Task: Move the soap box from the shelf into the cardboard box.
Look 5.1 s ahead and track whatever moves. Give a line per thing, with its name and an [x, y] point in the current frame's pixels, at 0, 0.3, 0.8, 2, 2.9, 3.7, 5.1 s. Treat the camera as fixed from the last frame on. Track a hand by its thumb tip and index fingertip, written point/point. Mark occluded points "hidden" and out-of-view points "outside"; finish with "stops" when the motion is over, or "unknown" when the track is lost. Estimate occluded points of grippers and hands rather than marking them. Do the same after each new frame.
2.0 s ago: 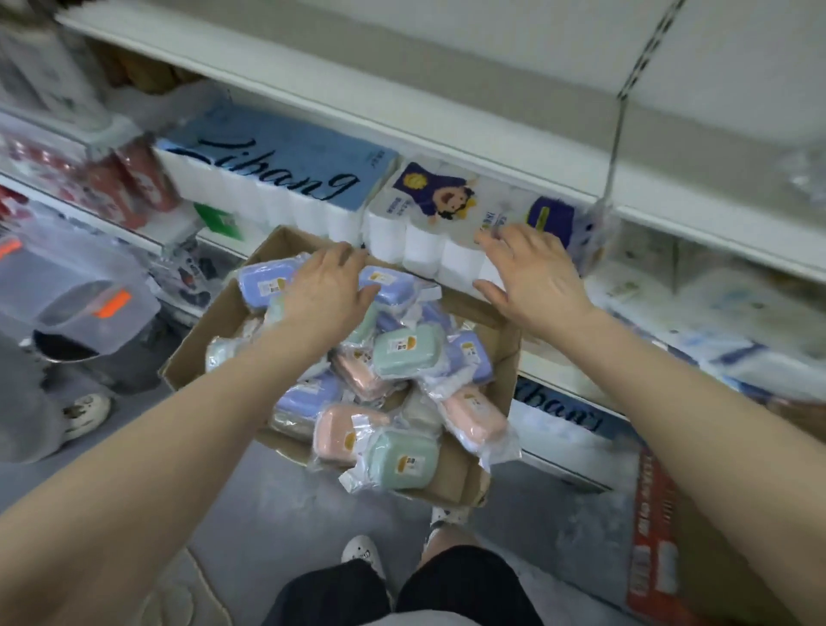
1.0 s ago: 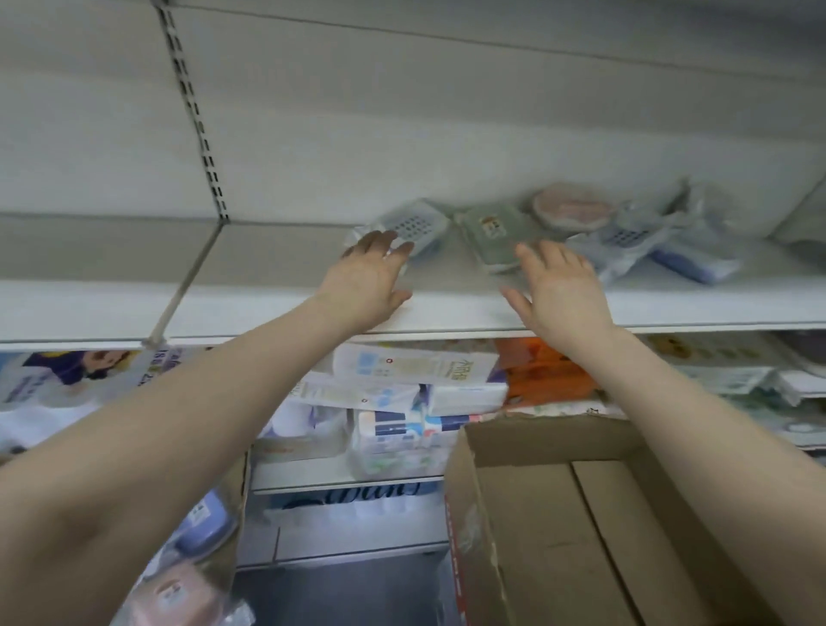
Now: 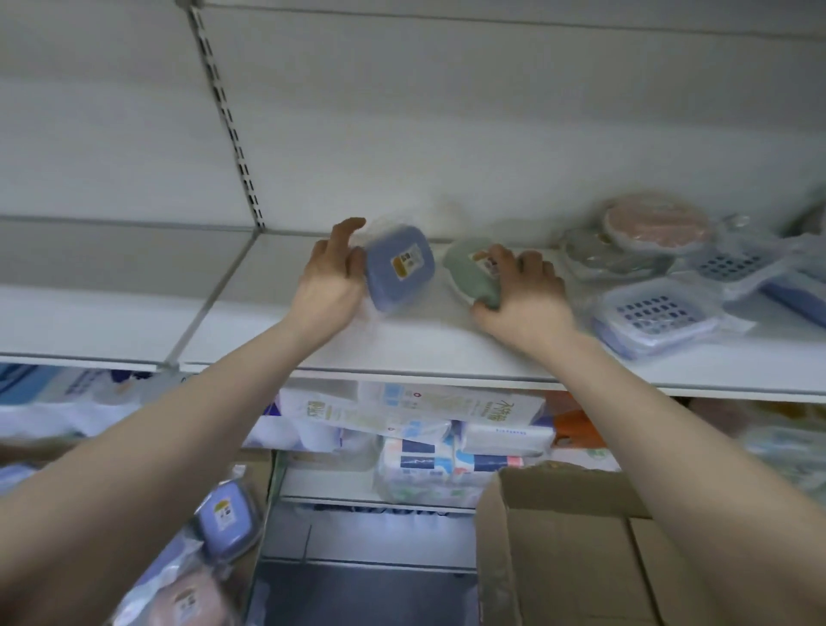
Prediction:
blue wrapped soap box: [399, 267] [369, 277] [295, 302] outside outside stops
green wrapped soap box: [476, 271] [444, 278] [389, 294] [180, 528] [233, 525] stops
blue wrapped soap box: [656, 316] [656, 316] [656, 316] [656, 316] [656, 316] [666, 317] [502, 297]
blue wrapped soap box: [736, 267] [736, 267] [736, 267] hidden hidden [762, 283] [627, 312]
left hand: [355, 246]/[361, 224] [354, 277]/[335, 259] [301, 341]/[265, 282] outside/[0, 607] [124, 471]/[132, 424] [658, 355]/[662, 288] [494, 293]/[477, 268]
right hand: [481, 304]/[500, 255] [450, 313]/[465, 263] [382, 340]/[396, 279] [128, 590]/[165, 512] [303, 478]/[333, 417] [788, 328]/[783, 285] [688, 317]/[664, 285]

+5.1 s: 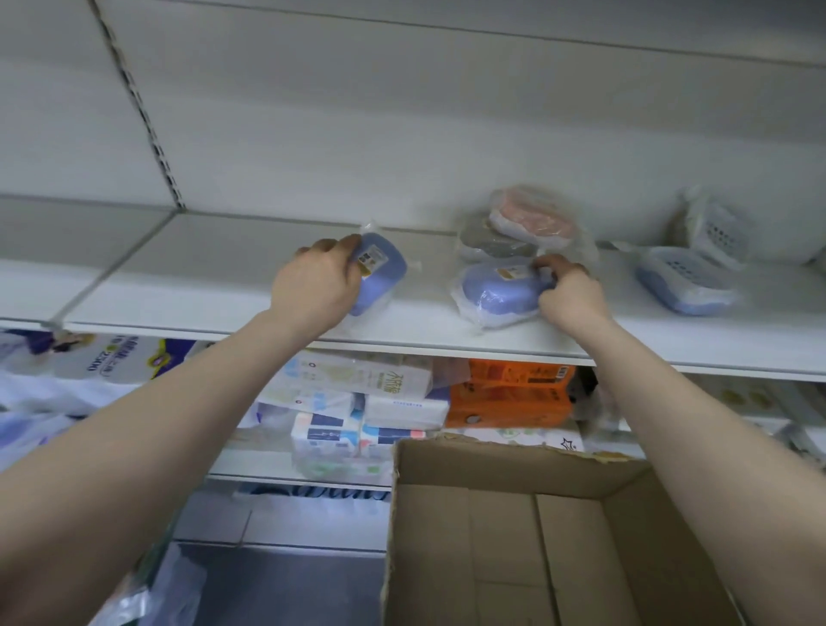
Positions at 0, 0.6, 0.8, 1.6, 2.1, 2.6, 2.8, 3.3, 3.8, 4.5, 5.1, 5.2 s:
blue wrapped soap box: [372, 268] [210, 308] [26, 354] outside outside outside stops
blue wrapped soap box: [501, 289] [395, 287] [267, 298] [104, 457] [95, 455] [117, 431] stops
gray wrapped soap box: [490, 240] [490, 240] [490, 240] [490, 240] [490, 240] [490, 240] [490, 240] [490, 240] [490, 240] [490, 244] [444, 269] [427, 273]
pink wrapped soap box: [533, 216] [533, 216] [533, 216] [533, 216] [533, 216] [533, 216] [533, 216] [533, 216] [533, 216] [537, 222] [482, 243] [472, 248]
left hand: [356, 262]/[355, 243] [237, 343]/[224, 292] [80, 387]/[60, 334] outside outside outside [4, 487]/[14, 440] [280, 332]/[284, 288] [461, 293]/[465, 242] [482, 271]/[473, 237] [441, 287]/[435, 245] [423, 291]/[413, 248]
right hand: [550, 294]/[536, 266] [369, 325]/[402, 269] [226, 349]/[257, 280] [66, 486]/[95, 442] [69, 478]/[88, 431] [78, 475]/[111, 437] [128, 444]/[150, 399] [405, 334]/[416, 284] [557, 289]/[574, 250] [533, 252]/[554, 224] [484, 264]/[517, 257] [470, 269]/[503, 248]

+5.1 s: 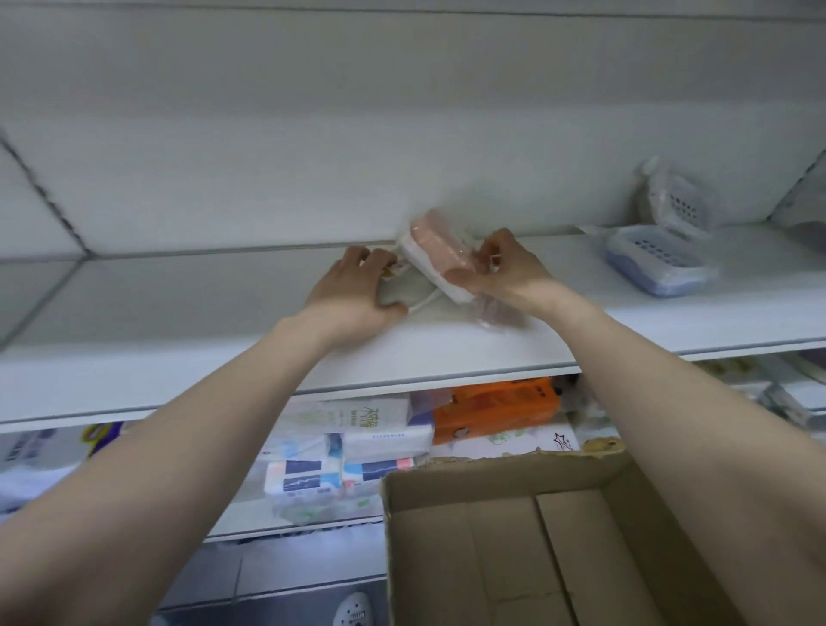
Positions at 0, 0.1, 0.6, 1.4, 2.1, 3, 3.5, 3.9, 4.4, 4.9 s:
gray wrapped soap box: [405, 284] [387, 291] [198, 394] outside outside hidden hidden hidden hidden hidden
pink wrapped soap box: [441, 253] [432, 260] [329, 348] outside outside stops
gray wrapped soap box: [679, 203] [679, 203] [679, 203] [679, 203] [679, 203] [679, 203] [679, 203] [679, 203] [685, 206] [701, 222]
left hand: [404, 308]/[391, 261] [384, 317]/[367, 268] [204, 463]/[157, 390] outside outside outside/[250, 567] [583, 487]/[589, 416] [660, 357]/[672, 294] [691, 284]/[685, 257] [688, 285]/[668, 249]
right hand: [448, 276]/[482, 262] [433, 285]/[466, 255] [324, 408]/[348, 332] outside outside [417, 595]/[414, 510] [746, 509]/[757, 439] [791, 385]/[810, 333] [700, 255]/[711, 197] [738, 230]/[735, 227]

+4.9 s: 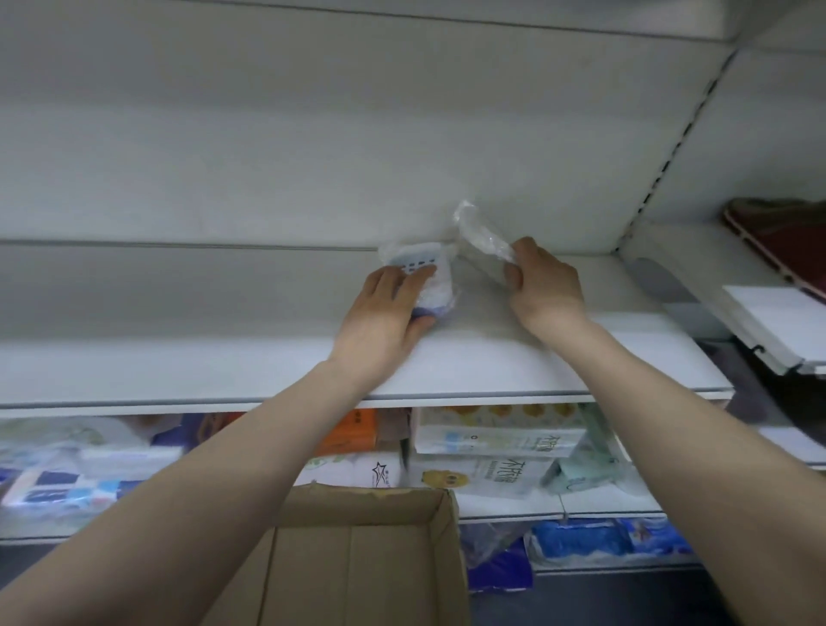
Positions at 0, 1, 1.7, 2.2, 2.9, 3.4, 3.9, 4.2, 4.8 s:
blue wrapped soap box: [423, 278] [358, 293] outside outside outside outside outside outside outside
gray wrapped soap box: [490, 249] [487, 298] [18, 458] outside outside outside outside outside outside
left hand: [431, 319]/[421, 276] [371, 343]/[313, 294] outside outside outside outside outside outside outside
right hand: [514, 261]/[518, 258] [470, 335]/[500, 284] outside outside outside outside outside outside outside

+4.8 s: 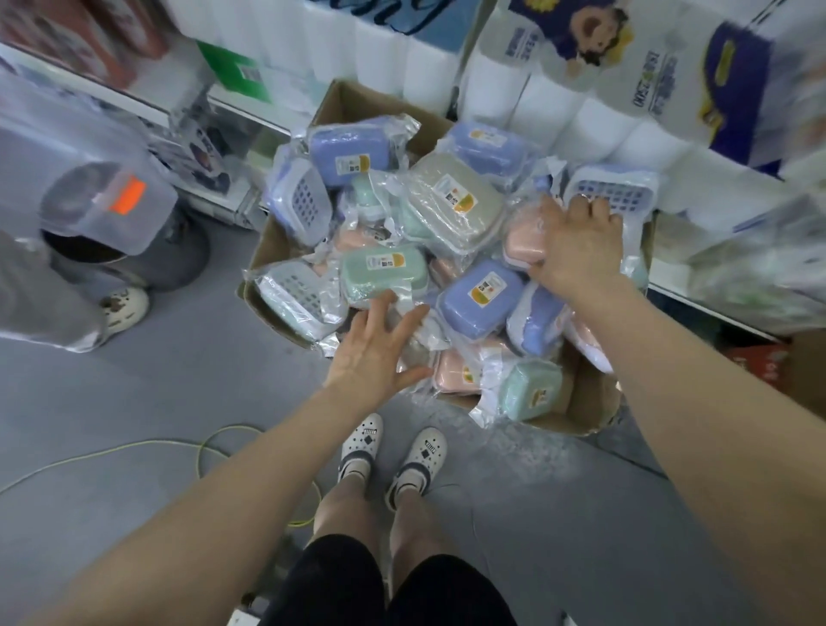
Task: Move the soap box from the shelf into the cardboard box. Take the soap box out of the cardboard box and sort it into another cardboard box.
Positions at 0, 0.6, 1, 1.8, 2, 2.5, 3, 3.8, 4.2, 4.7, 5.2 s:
gray wrapped soap box: [403, 346] [481, 290] [715, 360] outside outside outside outside outside outside outside outside
pink wrapped soap box: [532, 238] [645, 269] outside outside outside outside outside outside stops
left hand: [429, 370]/[421, 305] [490, 334]/[468, 222] [692, 411]/[732, 290] outside outside outside outside outside outside outside outside
right hand: [535, 263]/[554, 197] [608, 299]/[691, 244] outside outside outside outside outside outside outside outside outside

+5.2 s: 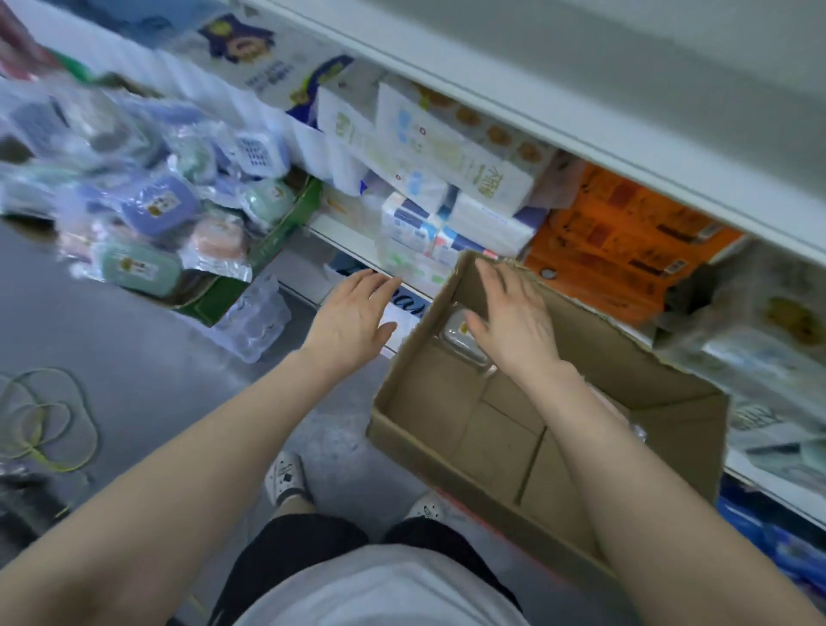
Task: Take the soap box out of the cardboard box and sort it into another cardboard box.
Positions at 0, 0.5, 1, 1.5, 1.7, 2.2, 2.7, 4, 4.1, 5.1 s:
gray wrapped soap box: [97, 119] [97, 119] [97, 119] [97, 119] [83, 115] [131, 135] [143, 141] [134, 130] [141, 141] [201, 161]
pink wrapped soap box: hidden hidden hidden [65, 149] [65, 149] [65, 149] [97, 165] outside [19, 63] [93, 89]
left hand: [389, 328]/[391, 280] [149, 258]/[145, 217] [50, 222]/[48, 188] [27, 180]/[30, 154] [24, 174]/[31, 147] [74, 156]/[81, 144] [91, 179]/[109, 164] [0, 64]/[3, 43] [22, 90]/[30, 72] [103, 121]/[119, 73]
right hand: [469, 311]/[485, 259] [217, 255]/[221, 204] [117, 214]/[124, 174] [77, 131]/[84, 91] [70, 129]/[94, 91] [101, 143]/[138, 118] [111, 141]/[154, 124] [101, 136]/[144, 110] [107, 146]/[151, 123] [161, 171]/[211, 139]

